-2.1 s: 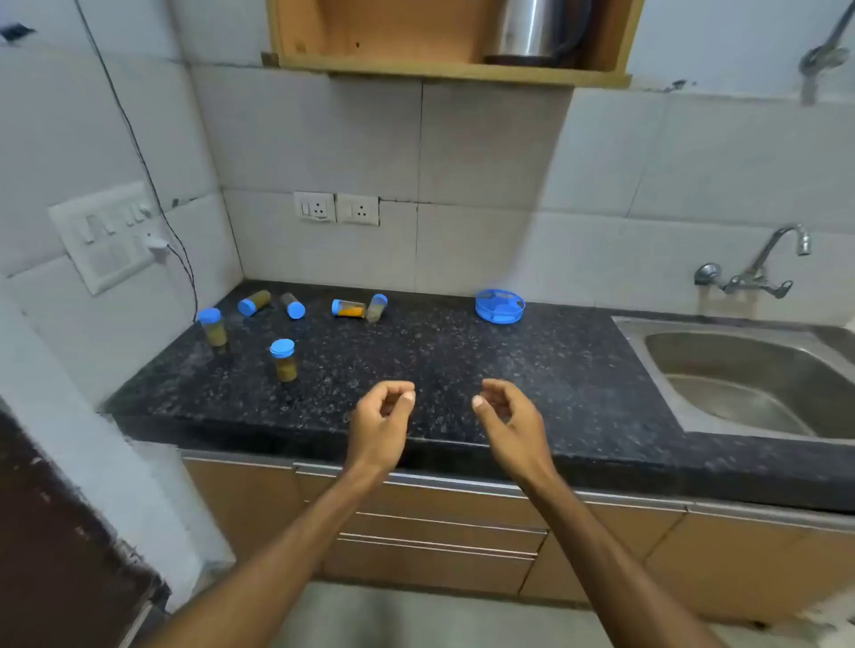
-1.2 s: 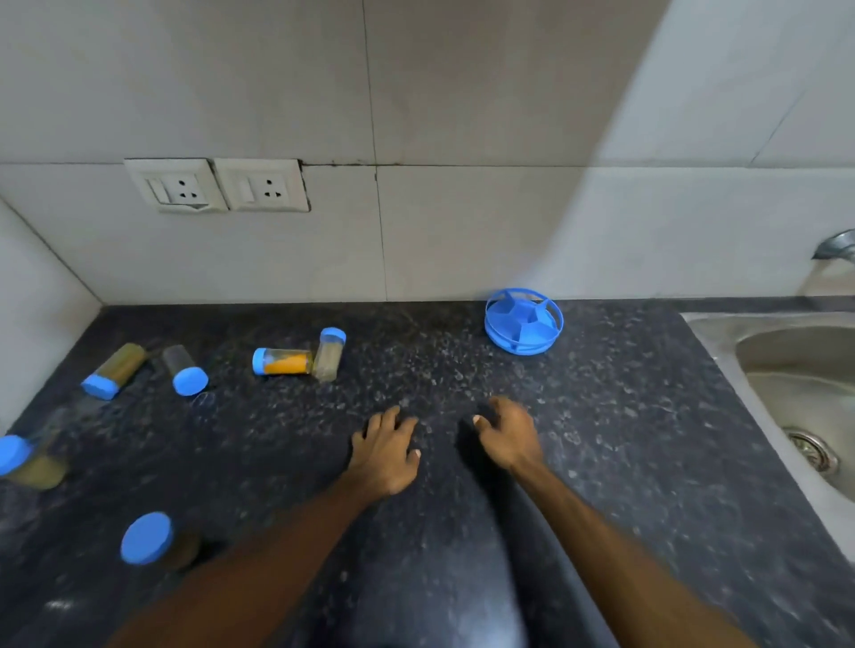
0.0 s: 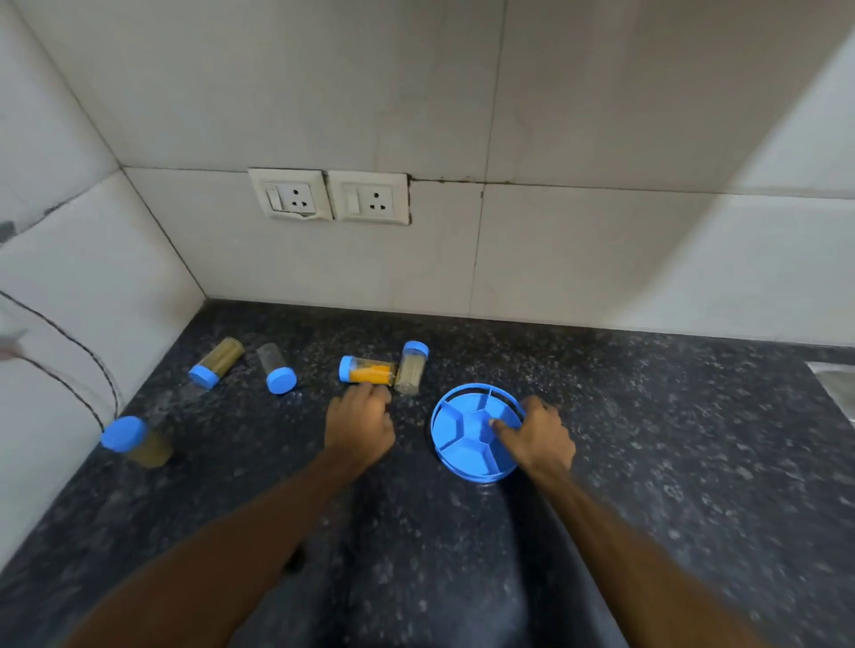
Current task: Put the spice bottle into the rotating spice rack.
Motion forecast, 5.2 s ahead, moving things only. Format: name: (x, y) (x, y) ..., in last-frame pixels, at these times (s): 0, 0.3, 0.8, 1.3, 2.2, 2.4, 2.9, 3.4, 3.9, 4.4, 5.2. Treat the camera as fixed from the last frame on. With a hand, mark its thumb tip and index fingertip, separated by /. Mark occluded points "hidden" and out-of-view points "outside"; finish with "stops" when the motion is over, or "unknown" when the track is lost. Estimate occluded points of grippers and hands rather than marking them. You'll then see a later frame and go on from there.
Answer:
blue rotating spice rack: (477, 433) (451, 443) (447, 443) (455, 457) (479, 428) (490, 426) (471, 439) (416, 461) (370, 493) (366, 489) (288, 448)
blue-capped bottle of orange spice: (367, 371) (367, 371) (380, 398) (443, 425) (362, 412) stops
blue-capped bottle of beige spice: (412, 367) (412, 367) (412, 367) (412, 367) (415, 356) (416, 385) (435, 407) (323, 400) stops
blue-capped bottle of brown spice: (254, 538) (254, 538) (254, 538) (254, 538) (254, 538) (254, 538) (254, 538) (254, 538) (289, 519) (290, 371) (290, 371)
left hand: (384, 418)/(384, 403) (351, 402)/(357, 350) (372, 406)/(363, 381) (443, 458)/(440, 414) (421, 380)/(415, 334) (420, 397)/(415, 359) (441, 442)/(432, 399) (356, 471)/(354, 441) (297, 535)/(263, 504) (322, 534)/(297, 491) (147, 456)/(130, 417)
right hand: (491, 421)/(522, 412) (481, 429)/(502, 440) (480, 457)/(491, 457) (498, 475)/(483, 452) (527, 435)/(518, 414) (534, 437)/(529, 413) (514, 459)/(500, 436) (463, 482)/(454, 485) (406, 516)/(398, 492) (408, 497)/(401, 475) (315, 448)/(328, 456)

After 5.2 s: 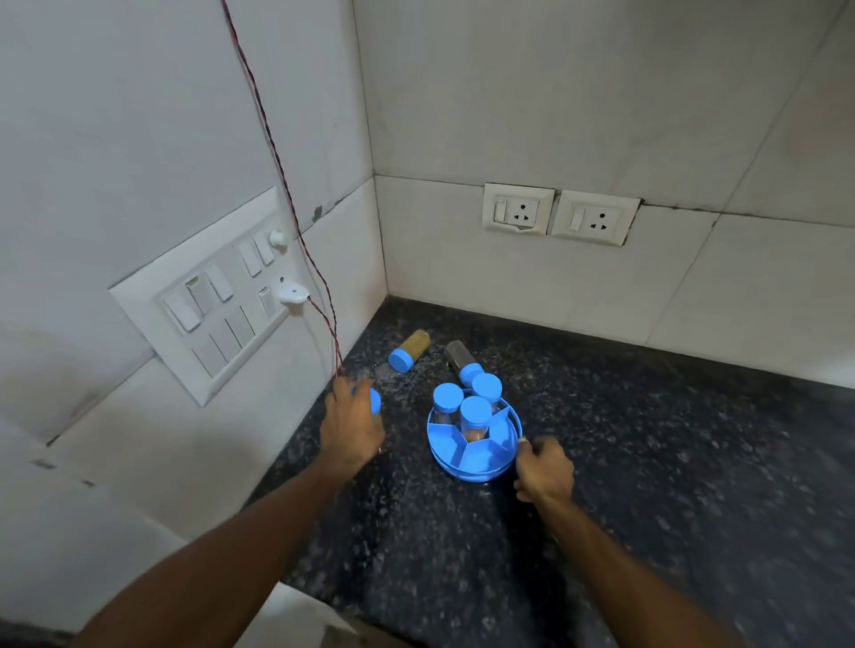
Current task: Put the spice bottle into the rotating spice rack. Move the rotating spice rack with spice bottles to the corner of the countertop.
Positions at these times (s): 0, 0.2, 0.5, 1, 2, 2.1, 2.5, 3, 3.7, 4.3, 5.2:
blue rotating spice rack: (474, 438) (473, 438) (470, 443) (479, 443) (545, 417) (545, 417) (531, 416) (527, 415) (508, 407) (483, 400) (483, 401)
blue-capped bottle of olive spice: (371, 404) (385, 410) (421, 428) (514, 333) stops
blue-capped bottle of dark spice: (464, 362) (464, 362) (464, 362) (464, 362) (466, 371) (466, 378) (485, 385) (494, 374) (467, 347) stops
blue-capped bottle of mustard-colored spice: (410, 350) (410, 350) (410, 350) (410, 350) (410, 350) (410, 350) (410, 350) (410, 350) (414, 351) (415, 385) (459, 391)
left hand: (378, 417)/(365, 381) (396, 418)/(386, 396) (435, 438)/(432, 404) (418, 455)/(413, 410) (474, 404)/(472, 379) (476, 407)/(470, 384) (487, 393)/(490, 370) (499, 386)/(498, 368) (419, 370)/(406, 347) (421, 390)/(411, 367) (447, 395)/(448, 365)
right hand: (521, 441)/(526, 452) (513, 445)/(512, 446) (499, 453)/(502, 445) (524, 449)/(521, 443) (581, 429)/(583, 448) (583, 432)/(589, 436) (566, 432)/(571, 417) (566, 432)/(568, 427) (557, 419)/(548, 424) (518, 417)/(518, 416) (519, 427)/(513, 413)

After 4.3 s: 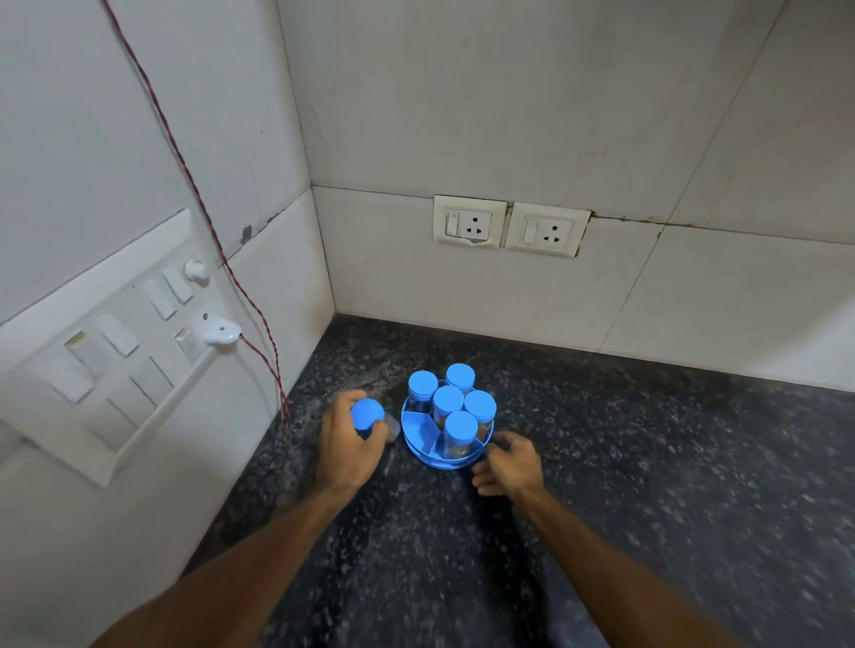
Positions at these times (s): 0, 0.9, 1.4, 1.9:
blue rotating spice rack: (446, 428) (447, 429) (492, 454) (763, 493)
blue-capped bottle of mustard-colored spice: (373, 420) (421, 422) (468, 452) (468, 452)
left hand: (379, 425)/(367, 401) (409, 429)/(408, 395) (428, 456)/(447, 448) (699, 494)/(709, 486)
right hand: (485, 443)/(484, 440) (486, 455)/(479, 439) (548, 478)/(528, 466) (837, 513)/(804, 499)

